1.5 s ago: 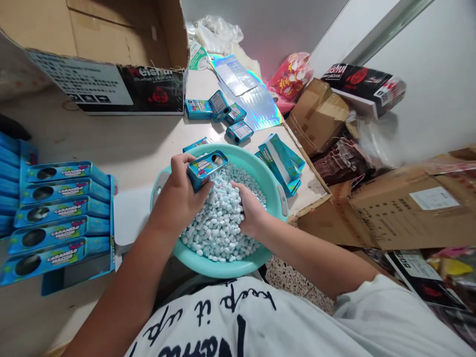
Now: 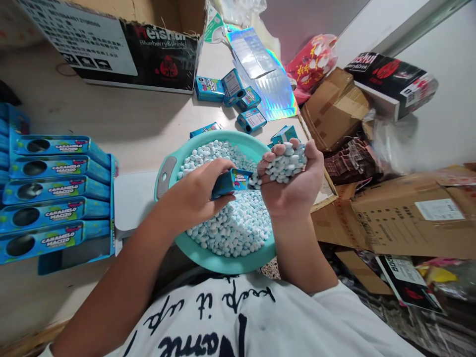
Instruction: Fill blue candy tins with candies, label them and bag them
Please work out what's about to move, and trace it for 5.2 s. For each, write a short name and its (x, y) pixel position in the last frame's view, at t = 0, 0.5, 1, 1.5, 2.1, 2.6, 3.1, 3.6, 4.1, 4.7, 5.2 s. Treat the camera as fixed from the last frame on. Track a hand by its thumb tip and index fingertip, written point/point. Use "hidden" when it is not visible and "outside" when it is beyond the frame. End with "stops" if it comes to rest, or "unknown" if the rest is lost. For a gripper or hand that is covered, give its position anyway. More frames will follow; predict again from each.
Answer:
blue candy tin: (233, 182) (233, 183) (235, 182) (234, 182) (237, 181) (220, 161) (224, 165) (231, 169) (232, 179) stops
handful of pale blue candies: (286, 164) (284, 167) (272, 170) (266, 178) (270, 166) hidden hidden hidden hidden hidden hidden
handful of pale blue candies: hidden hidden hidden hidden hidden hidden hidden (281, 188) (265, 159) (257, 178) (253, 180)
left hand: (230, 196)/(235, 170) (231, 196)/(234, 171) (232, 197)/(236, 171) (231, 196)/(235, 170) (232, 197)/(234, 168) (223, 178)/(210, 150) (225, 181)/(215, 155) (225, 186)/(222, 159) (227, 195)/(232, 167) stops
right hand: (311, 137)/(287, 141) (311, 140)/(286, 145) (311, 140)/(289, 153) (301, 139)/(277, 158) (308, 147)/(270, 170) (233, 203)/(237, 179) (236, 204)/(230, 183) (260, 183)/(260, 181) (285, 139)/(270, 138) (284, 143)/(269, 158) (288, 142)/(269, 163)

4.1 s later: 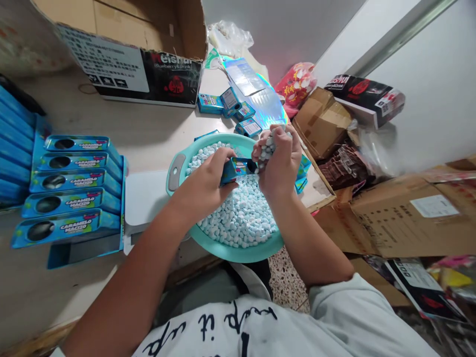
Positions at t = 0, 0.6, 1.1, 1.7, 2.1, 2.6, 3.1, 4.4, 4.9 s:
blue candy tin: (239, 170) (237, 172) (237, 171) (242, 168) (234, 166) (234, 166) (228, 150) (141, 181) (143, 179)
handful of pale blue candies: (267, 149) (261, 167) (258, 167) hidden hidden hidden hidden hidden hidden
left hand: (234, 185)/(238, 159) (235, 186)/(240, 161) (236, 185)/(238, 161) (236, 185)/(241, 157) (234, 179)/(231, 152) (234, 179)/(231, 154) (231, 165)/(220, 137) (154, 189)/(143, 147) (155, 187)/(153, 160)
right hand: (283, 127)/(270, 131) (282, 132)/(270, 149) (286, 129)/(270, 152) (281, 133)/(259, 155) (249, 152)/(248, 156) (254, 154)/(250, 145) (253, 157)/(243, 148) (189, 187)/(199, 198) (189, 204)/(191, 201)

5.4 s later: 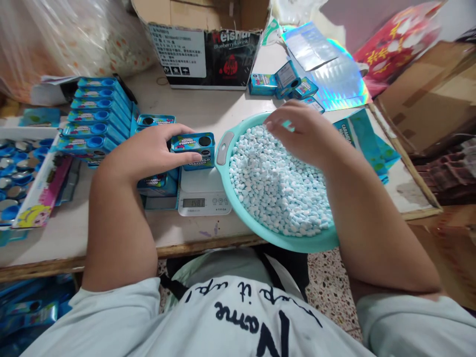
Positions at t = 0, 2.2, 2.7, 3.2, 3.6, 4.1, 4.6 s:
left hand: (201, 156)/(198, 136) (172, 130)/(168, 128) (171, 127)/(169, 129) (170, 125)/(169, 128) (170, 127)/(168, 129) stops

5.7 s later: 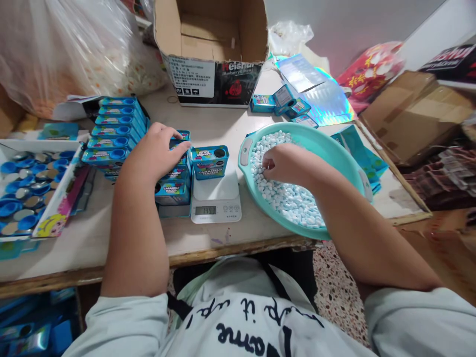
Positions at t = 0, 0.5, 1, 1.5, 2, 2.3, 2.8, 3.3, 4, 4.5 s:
left hand: (190, 143)/(184, 141) (190, 143)/(183, 141) (190, 143)/(185, 141) (190, 145)/(184, 139) (190, 144)/(184, 139) (191, 145)/(185, 140) (191, 145)/(183, 139) (190, 145)/(184, 140) (203, 147)/(200, 133) (207, 124)/(195, 122)
right hand: (270, 173)/(269, 174) (245, 151)/(240, 153) unknown

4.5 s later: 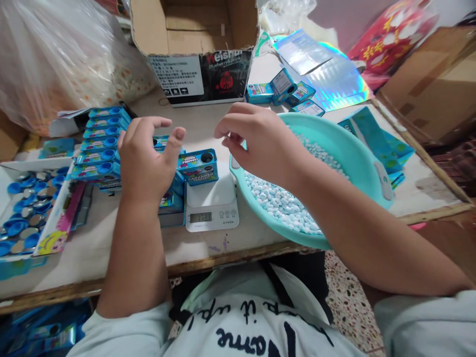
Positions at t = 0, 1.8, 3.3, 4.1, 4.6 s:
left hand: (184, 130)/(175, 128) (178, 148)/(175, 144) stops

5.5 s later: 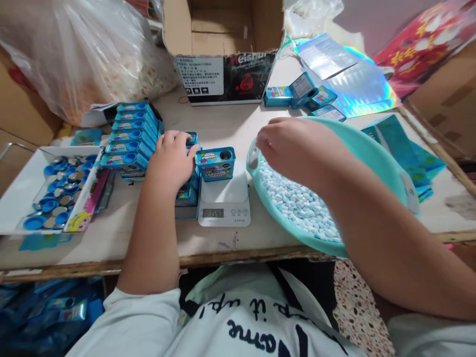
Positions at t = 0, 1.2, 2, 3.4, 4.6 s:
blue candy tin: (216, 164) (216, 164) (216, 164) (226, 175) (162, 218)
left hand: (197, 147)/(195, 141) (197, 148)/(196, 141) (198, 148)/(197, 140) (143, 183)/(147, 166) (182, 217)/(147, 205)
right hand: (266, 145)/(266, 153) (272, 152)/(277, 160) (277, 160)/(288, 163) (235, 183)/(226, 165) (179, 230)/(142, 215)

